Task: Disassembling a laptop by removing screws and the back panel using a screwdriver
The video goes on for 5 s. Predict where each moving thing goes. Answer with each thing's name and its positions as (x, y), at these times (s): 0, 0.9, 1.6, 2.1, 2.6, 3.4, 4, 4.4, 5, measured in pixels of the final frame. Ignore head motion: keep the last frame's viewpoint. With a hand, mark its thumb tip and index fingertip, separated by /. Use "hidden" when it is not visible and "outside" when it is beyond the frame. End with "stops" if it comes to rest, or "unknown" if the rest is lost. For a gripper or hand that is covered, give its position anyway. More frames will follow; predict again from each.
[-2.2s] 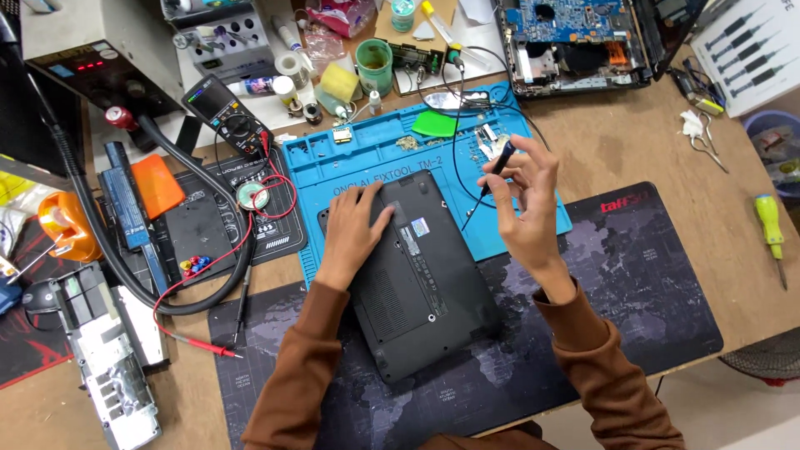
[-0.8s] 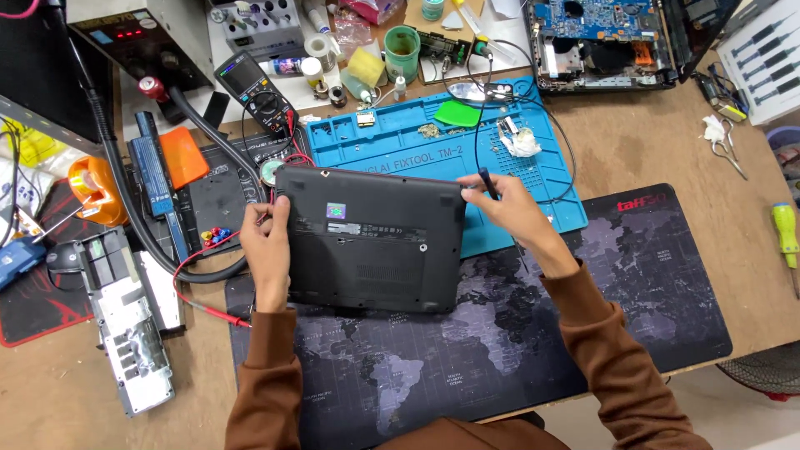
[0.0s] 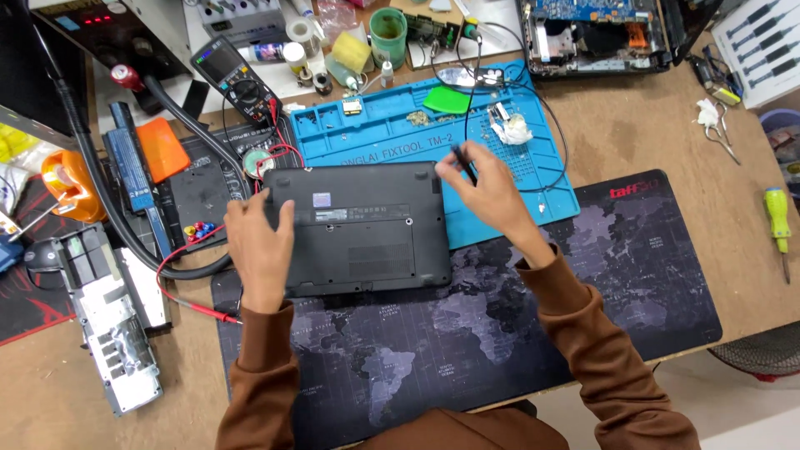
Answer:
dark-handled precision screwdriver: (472, 175) (440, 175) (420, 201) (421, 204) (411, 198) (411, 202) (432, 171) (464, 153) (471, 153)
left hand: (289, 206)/(267, 195) (385, 209)/(390, 210) (413, 236)/(408, 201) (411, 236)/(412, 215) (412, 235)/(413, 215) (413, 234)/(411, 217) (412, 233)/(414, 212) (401, 166)/(400, 155) (400, 100)/(407, 95)
right hand: (440, 167)/(444, 164) (446, 174)/(455, 158) (426, 201)/(438, 181) (414, 209)/(436, 198) (415, 197)/(421, 183) (411, 207)/(423, 195) (428, 186)/(443, 146) (460, 157)/(450, 147) (462, 161)/(460, 155)

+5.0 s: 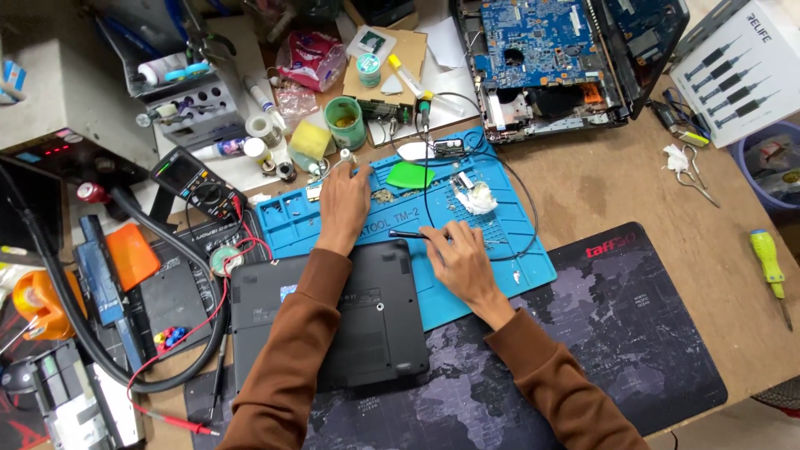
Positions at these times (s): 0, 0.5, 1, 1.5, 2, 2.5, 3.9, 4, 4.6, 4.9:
black closed laptop: (328, 318) (328, 318) (328, 318) (328, 318) (328, 318) (328, 318) (326, 312) (325, 311) (307, 327) (176, 402)
left hand: (361, 179)/(368, 173) (362, 178)/(369, 177) (366, 180)/(367, 179) (372, 176)/(368, 178) (363, 175)/(364, 175) (342, 227)/(347, 216) (241, 314)/(225, 307) (234, 314)/(223, 309) (190, 361)/(197, 353) outside
right hand: (426, 239)/(423, 234) (426, 239)/(423, 234) (427, 239)/(423, 234) (427, 239)/(423, 233) (426, 240)/(423, 229) (433, 236)/(420, 223) (385, 319)/(389, 292) (387, 317)/(393, 290) (361, 319)/(381, 280) (208, 356)/(219, 305)

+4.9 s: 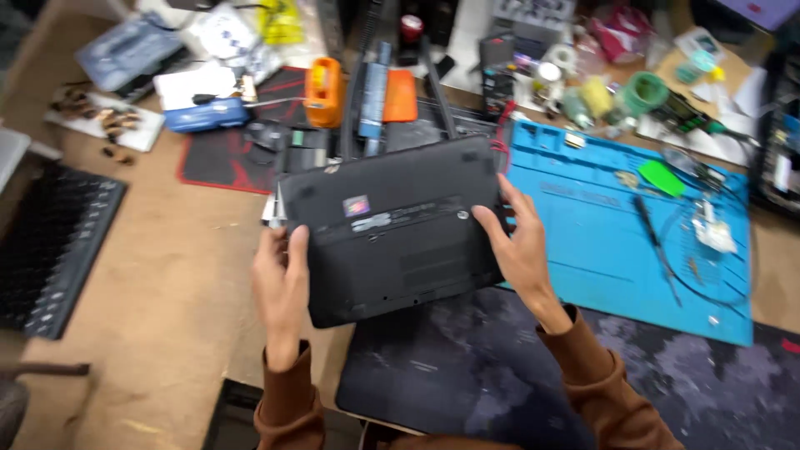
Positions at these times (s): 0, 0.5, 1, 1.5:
black closed laptop: (394, 230) (192, 254) (165, 269) (166, 272)
left hand: (298, 230)/(296, 231) (109, 320)/(121, 342) (107, 327)/(116, 355) (103, 325)/(115, 357)
right hand: (476, 209)/(499, 176) (224, 180)/(222, 149) (188, 209)/(171, 185) (199, 198)/(185, 198)

